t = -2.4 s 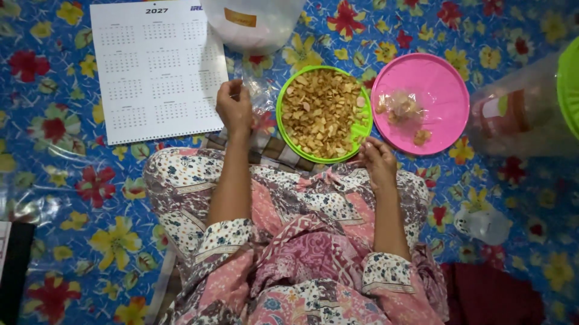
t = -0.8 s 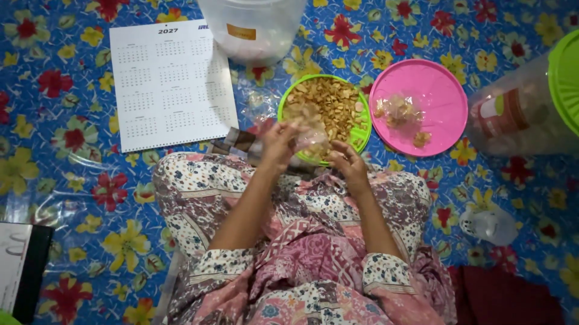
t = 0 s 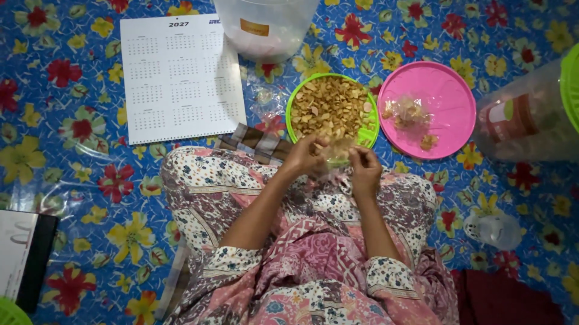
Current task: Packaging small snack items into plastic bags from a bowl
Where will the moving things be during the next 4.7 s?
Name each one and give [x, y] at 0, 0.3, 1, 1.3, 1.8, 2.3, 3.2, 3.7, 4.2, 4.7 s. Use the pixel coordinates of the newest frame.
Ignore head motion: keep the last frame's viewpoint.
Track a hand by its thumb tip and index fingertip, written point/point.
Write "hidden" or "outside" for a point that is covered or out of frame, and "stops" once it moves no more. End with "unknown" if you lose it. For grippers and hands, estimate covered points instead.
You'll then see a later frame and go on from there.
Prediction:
small clear plastic bag: [335, 157] [313, 131] [343, 151] [343, 153] [340, 160] [343, 157] [346, 151] [345, 149] [331, 124] [331, 125]
left hand: [324, 161]/[326, 145] [297, 126]/[298, 113] [343, 146]/[345, 141] [346, 153]/[346, 148] [339, 155]/[342, 156] [336, 154]/[334, 153] [326, 150]/[340, 143] [343, 157]/[347, 144] [330, 126]/[324, 112] [333, 128]/[326, 114]
right hand: [352, 149]/[354, 148] [362, 147]/[362, 144] [348, 148]/[349, 146] [344, 152]/[344, 149] [340, 159]/[341, 158] [347, 157]/[347, 160] [348, 158]/[344, 153] [343, 158]/[341, 154] [356, 138]/[361, 127] [346, 137]/[355, 122]

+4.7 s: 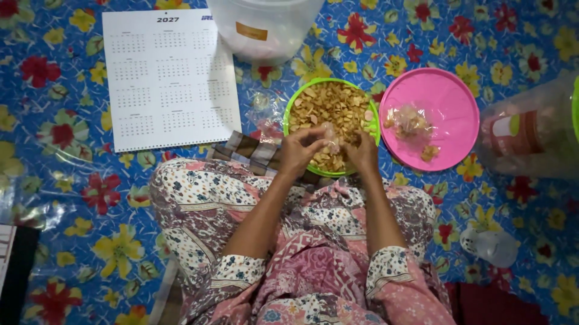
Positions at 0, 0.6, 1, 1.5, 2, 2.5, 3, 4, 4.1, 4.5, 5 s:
small clear plastic bag: [329, 140] [331, 142] [332, 142] [333, 141] [335, 131] [327, 128] [338, 131] [344, 137] [344, 138] [336, 138] [335, 136]
left hand: [331, 142]/[324, 127] [330, 142]/[326, 129] [331, 143]/[327, 130] [329, 143]/[326, 130] [333, 134]/[334, 119] [326, 132]/[325, 121] [334, 134]/[335, 122] [341, 141]/[344, 123] [336, 135]/[341, 118] [331, 138]/[333, 121] [333, 138]/[336, 121]
right hand: [343, 145]/[354, 130] [342, 145]/[348, 134] [347, 145]/[347, 136] [353, 140]/[358, 131] [364, 138]/[367, 128] [360, 134]/[363, 125] [360, 131]/[361, 126] [355, 135]/[353, 130] [356, 134]/[355, 130] [342, 139]/[344, 134] [337, 139]/[341, 131]

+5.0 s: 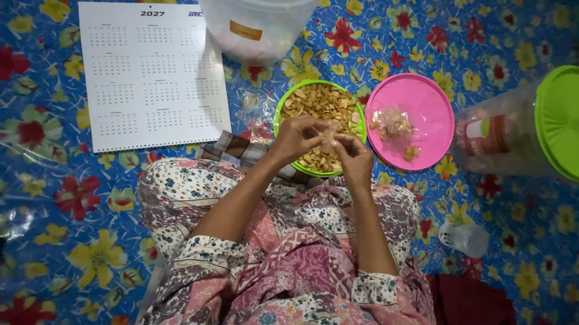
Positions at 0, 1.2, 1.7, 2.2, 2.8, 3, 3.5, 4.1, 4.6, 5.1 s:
left hand: [326, 142]/[329, 125] [333, 143]/[337, 124] [328, 146]/[333, 133] [321, 133]/[321, 120] [325, 130]/[326, 115] [325, 129]/[326, 114] [324, 136]/[324, 122] [321, 140]/[323, 128] [326, 147]/[332, 128] [330, 148]/[333, 118]
right hand: [330, 142]/[334, 135] [336, 138]/[337, 136] [335, 140]/[330, 137] [352, 154]/[350, 144] [322, 147]/[331, 133] [322, 147]/[331, 135] [329, 144]/[334, 136] [344, 139]/[352, 135] [337, 141]/[346, 134] [337, 138]/[345, 127]

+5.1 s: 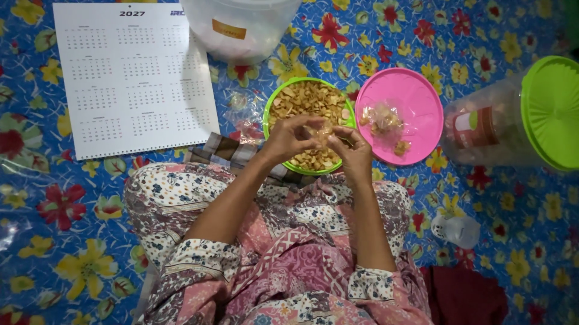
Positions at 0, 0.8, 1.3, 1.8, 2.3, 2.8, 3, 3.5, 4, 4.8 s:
small clear plastic bag: [320, 137] [320, 129] [316, 130] [313, 145] [317, 141] [317, 144] [317, 140] [316, 140] [315, 144] [314, 156]
left hand: [321, 148]/[324, 118] [322, 138]/[323, 104] [319, 132]/[317, 112] [317, 131]/[317, 123] [313, 131]/[312, 125] [318, 130]/[317, 127] [313, 125]/[314, 122] [322, 128]/[320, 119] [322, 134]/[320, 130] [315, 136]/[315, 144]
right hand: [328, 138]/[336, 126] [324, 131]/[333, 117] [319, 141]/[326, 126] [325, 147]/[320, 133] [332, 145]/[333, 132] [330, 143]/[329, 138] [329, 143]/[328, 138] [321, 136]/[323, 130] [321, 139]/[322, 134] [325, 155]/[326, 150]

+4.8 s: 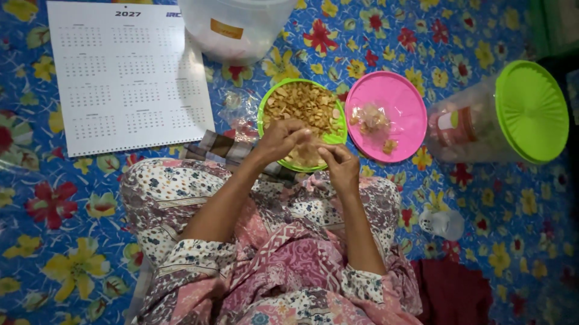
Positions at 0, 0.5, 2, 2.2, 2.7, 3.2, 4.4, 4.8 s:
small clear plastic bag: [308, 150] [386, 157] [385, 139] stops
small clear plastic bag: hidden hidden [243, 113] [242, 116] [266, 101] [280, 110] [304, 173] [304, 158]
left hand: [309, 130]/[309, 138] [284, 112]/[288, 106] [232, 122]/[226, 110] [230, 112]/[232, 111] [254, 103]/[250, 100] [263, 107]/[259, 103] [311, 172]/[315, 158] [304, 151]/[305, 144]
right hand: [318, 148]/[319, 144] [391, 161]/[397, 161] [372, 150]/[373, 146] [372, 153]/[373, 148] [336, 161]/[337, 152] [291, 133]/[291, 132] [311, 168]/[310, 159] [309, 162]/[308, 157]

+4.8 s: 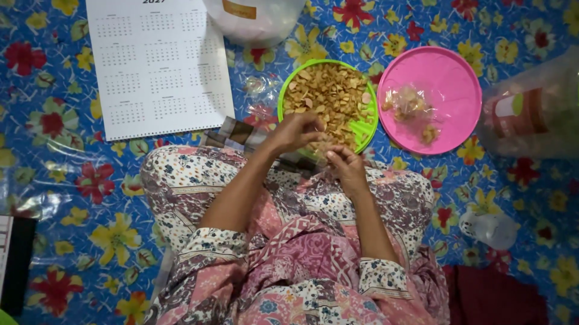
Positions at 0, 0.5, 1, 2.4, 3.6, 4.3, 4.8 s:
small clear plastic bag: [323, 148] [331, 143] [322, 162] [341, 146] [321, 111] [322, 117] [322, 123]
left hand: [323, 141]/[324, 133] [327, 141]/[326, 134] [330, 157]/[327, 154] [327, 146]/[335, 137] [322, 120]/[321, 105] [322, 121]/[323, 109] [319, 130]/[320, 120]
right hand: [327, 153]/[328, 147] [330, 149]/[330, 146] [324, 159]/[325, 155] [343, 154]/[343, 152] [341, 151]/[350, 131] [344, 142]/[347, 135] [349, 134]/[354, 125]

